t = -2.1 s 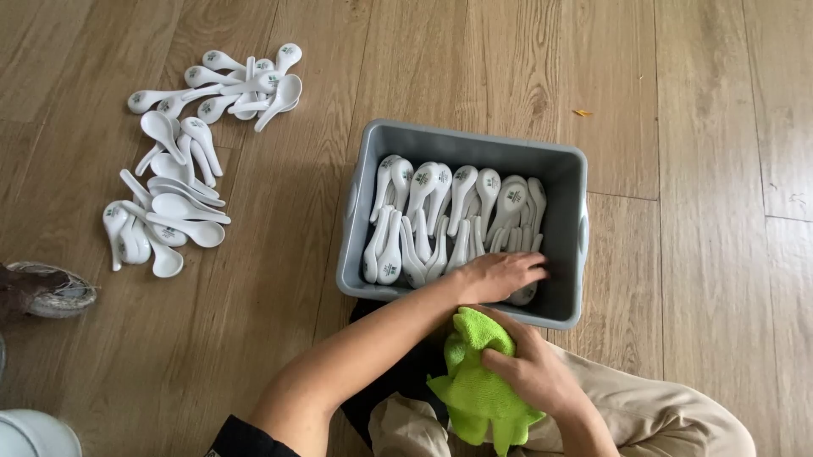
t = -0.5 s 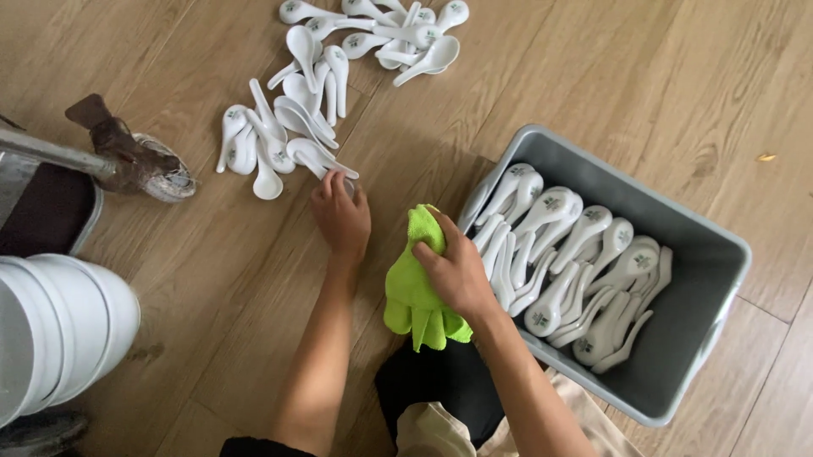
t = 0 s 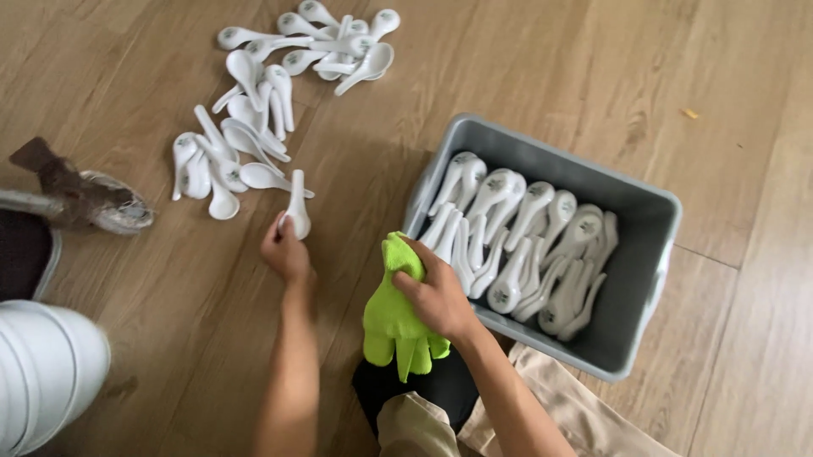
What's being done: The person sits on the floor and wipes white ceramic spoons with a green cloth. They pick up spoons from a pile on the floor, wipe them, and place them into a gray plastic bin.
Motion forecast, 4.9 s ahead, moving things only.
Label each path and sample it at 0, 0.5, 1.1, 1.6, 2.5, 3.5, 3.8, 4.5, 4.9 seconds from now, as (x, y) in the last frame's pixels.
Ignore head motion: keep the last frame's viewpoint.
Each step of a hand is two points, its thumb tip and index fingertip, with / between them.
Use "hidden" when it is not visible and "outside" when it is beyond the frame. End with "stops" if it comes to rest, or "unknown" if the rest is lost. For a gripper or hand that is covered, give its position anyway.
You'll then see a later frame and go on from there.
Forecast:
green cloth: (400, 311) (469, 322) (484, 340) (484, 333) (484, 343) (480, 356) (481, 311) (486, 317) (484, 330)
white ceramic spoon: (297, 209) (465, 215) (533, 250) (530, 250) (524, 253) (516, 258) (531, 243) (526, 241) (521, 242)
left hand: (287, 217)/(283, 213) (424, 213)/(439, 205) (487, 250)/(507, 235) (484, 254)/(505, 235) (478, 256)/(503, 237) (477, 255)/(502, 239) (481, 255)/(504, 234) (473, 254)/(493, 246) (477, 248)/(496, 238)
right hand: (398, 278)/(395, 239) (484, 304)/(495, 256) (474, 313)/(486, 270) (473, 308)/(496, 261) (484, 311)/(509, 263) (466, 329)/(483, 284) (482, 299)/(511, 249) (482, 291)/(503, 232) (477, 302)/(495, 251)

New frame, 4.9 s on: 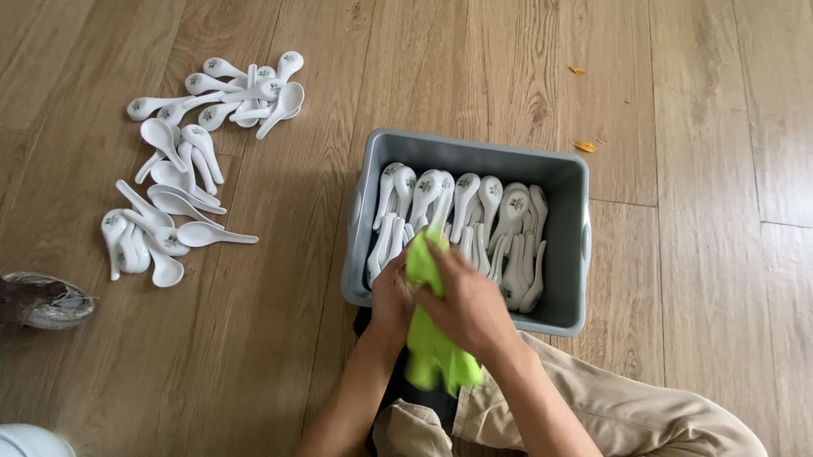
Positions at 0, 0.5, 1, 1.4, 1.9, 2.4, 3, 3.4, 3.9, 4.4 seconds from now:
green cloth: (434, 317) (434, 326) (434, 303) (424, 337) (423, 349) (427, 303) (432, 289) (425, 295) (432, 311) (431, 294)
white ceramic spoon: (436, 226) (433, 235) (414, 265) (414, 239) (412, 242) (415, 231) (415, 236) (422, 225) (419, 240) (410, 240)
left hand: (412, 245)/(427, 231) (408, 248)/(427, 230) (412, 255)/(427, 241) (398, 230)/(419, 216) (397, 233)/(416, 220) (414, 234)/(420, 213) (402, 227)/(422, 216) (423, 228)/(450, 228) (410, 229)/(436, 225) (411, 228)/(458, 248)
right hand: (421, 293)/(428, 243) (416, 304)/(426, 259) (433, 275)/(440, 223) (403, 313)/(403, 267) (412, 320)/(396, 280) (428, 292)/(434, 240) (434, 276)/(445, 217) (418, 279)/(423, 233) (434, 292)/(439, 250) (424, 279)/(426, 235)

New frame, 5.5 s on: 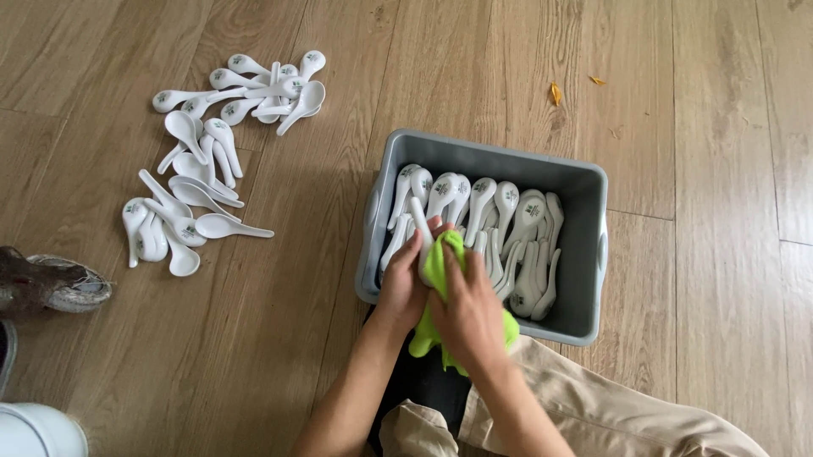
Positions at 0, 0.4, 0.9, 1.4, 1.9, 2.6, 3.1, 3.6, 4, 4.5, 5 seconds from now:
green cloth: (442, 298) (412, 313) (401, 342) (417, 343) (420, 325) (344, 302) (362, 312) (384, 315) (438, 301) stops
white ceramic spoon: (423, 239) (391, 236) (416, 245) (437, 265) (445, 265) (445, 265) (445, 265) (445, 265) hidden hidden hidden
white ceramic spoon: (226, 227) (226, 227) (226, 227) (226, 227) (226, 227) (238, 228) (287, 234) (308, 241) (420, 237) (430, 242) (437, 243)
left hand: (420, 233)/(441, 221) (373, 217)/(392, 201) (411, 230)/(411, 222) (445, 251)/(442, 232) (345, 207)/(352, 199) (269, 238)/(251, 227) (297, 255)/(263, 224) (308, 232)/(314, 235) (412, 225)/(421, 216) (435, 243)/(439, 227) (438, 244)/(442, 229)
right hand: (437, 286)/(447, 244) (404, 335)/(407, 288) (391, 374)/(382, 324) (416, 365)/(405, 319) (415, 321)/(418, 267) (331, 297)/(328, 252) (358, 298)/(360, 256) (393, 290)/(394, 252) (451, 274)/(487, 246) (444, 259)/(451, 234) (450, 263)/(455, 235)

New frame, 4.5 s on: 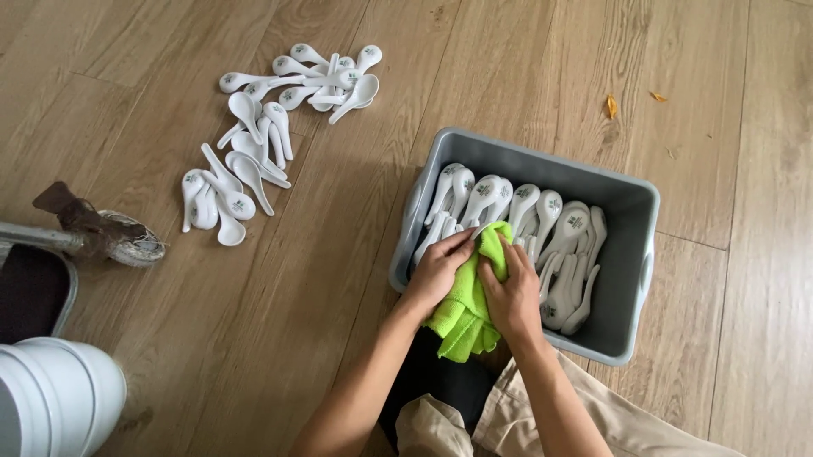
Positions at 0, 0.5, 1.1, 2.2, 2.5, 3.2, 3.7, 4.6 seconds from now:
green cloth: (470, 297) (470, 303) (471, 302) (468, 313) (470, 307) (470, 315) (474, 308) (470, 316)
right hand: (483, 259)/(492, 235) (489, 263)/(496, 236) (488, 273)/(490, 238) (479, 281)/(472, 268) (486, 276)/(485, 242) (478, 282)/(469, 259) (487, 277)/(485, 237) (477, 284)/(465, 256)

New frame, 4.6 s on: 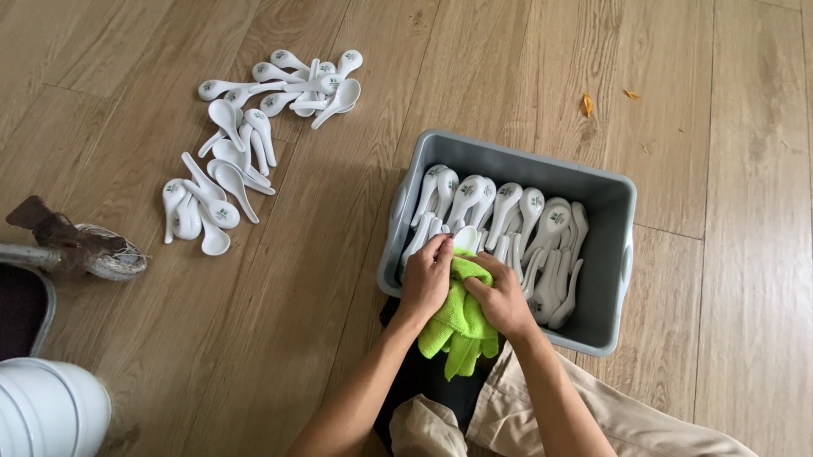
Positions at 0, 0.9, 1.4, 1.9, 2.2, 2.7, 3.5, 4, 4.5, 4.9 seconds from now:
green cloth: (459, 315) (465, 305) (462, 317) (469, 303) (462, 307) (474, 302) (472, 305) (461, 316) (460, 308) (451, 316)
white ceramic spoon: (465, 242) (465, 241) (458, 242) (465, 244) (455, 242) (470, 249) (466, 248) (449, 235) (459, 235) (453, 232)
left hand: (451, 241)/(458, 237) (456, 236)/(461, 234) (443, 238)/(451, 232) (473, 258)/(447, 230) (469, 261)/(450, 224) (464, 270)/(471, 237) (461, 265)/(468, 233) (449, 252)/(449, 221) (460, 259)/(457, 223) (447, 238)/(448, 221)
right hand: (464, 283)/(451, 256) (473, 270)/(474, 236) (465, 289)/(453, 270) (483, 261)/(484, 233) (473, 270)/(466, 249) (489, 260)/(487, 247) (481, 262)/(479, 240) (464, 285)/(453, 267) (466, 272)/(463, 241) (465, 285)/(452, 260)

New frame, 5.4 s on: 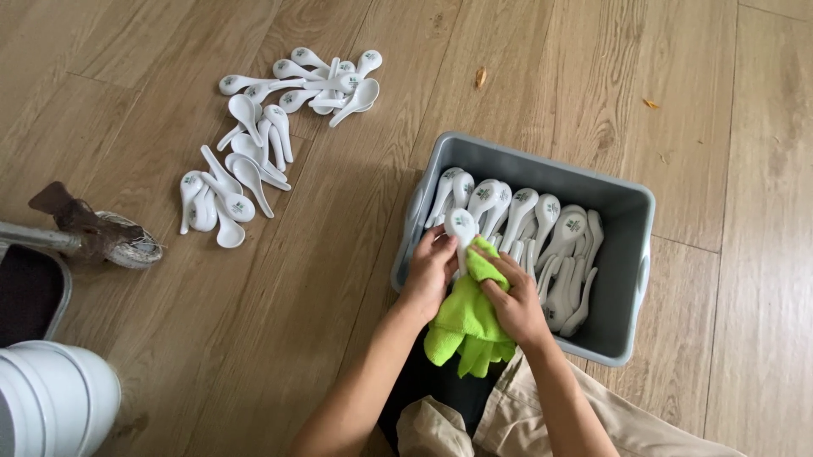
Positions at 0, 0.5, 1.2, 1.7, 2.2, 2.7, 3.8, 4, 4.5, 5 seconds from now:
green cloth: (470, 315) (496, 311) (511, 307) (542, 308) (540, 311) (526, 306) (396, 282) stops
white ceramic spoon: (461, 235) (441, 234) (476, 225) (458, 257) (444, 264) (430, 250) stops
white ceramic spoon: (227, 228) (227, 228) (227, 228) (227, 228) (227, 228) (227, 228) (257, 228) (287, 231) (318, 222) (318, 222)
white ceramic spoon: (231, 201) (231, 201) (231, 201) (231, 201) (231, 201) (231, 201) (248, 202) (255, 201) (259, 205) (294, 211)
white ceramic spoon: (221, 171) (221, 171) (221, 171) (221, 171) (221, 171) (221, 171) (221, 171) (221, 171) (211, 199) (229, 223)
left hand: (457, 236)/(456, 222) (433, 221)/(434, 214) (474, 241)/(490, 209) (453, 253)/(470, 252) (445, 255)/(456, 256) (373, 194)/(383, 186) (304, 224)/(272, 206) (328, 237)/(296, 215) (254, 231)/(249, 200) (292, 217)/(295, 225)
right hand: (486, 283)/(477, 255) (522, 275)/(523, 261) (554, 273)/(548, 266) (591, 285)/(587, 280) (600, 293)/(596, 290) (577, 273)/(576, 268) (387, 271)/(384, 243) (387, 272)/(384, 242) (389, 272)/(388, 242) (391, 271)/(390, 240)

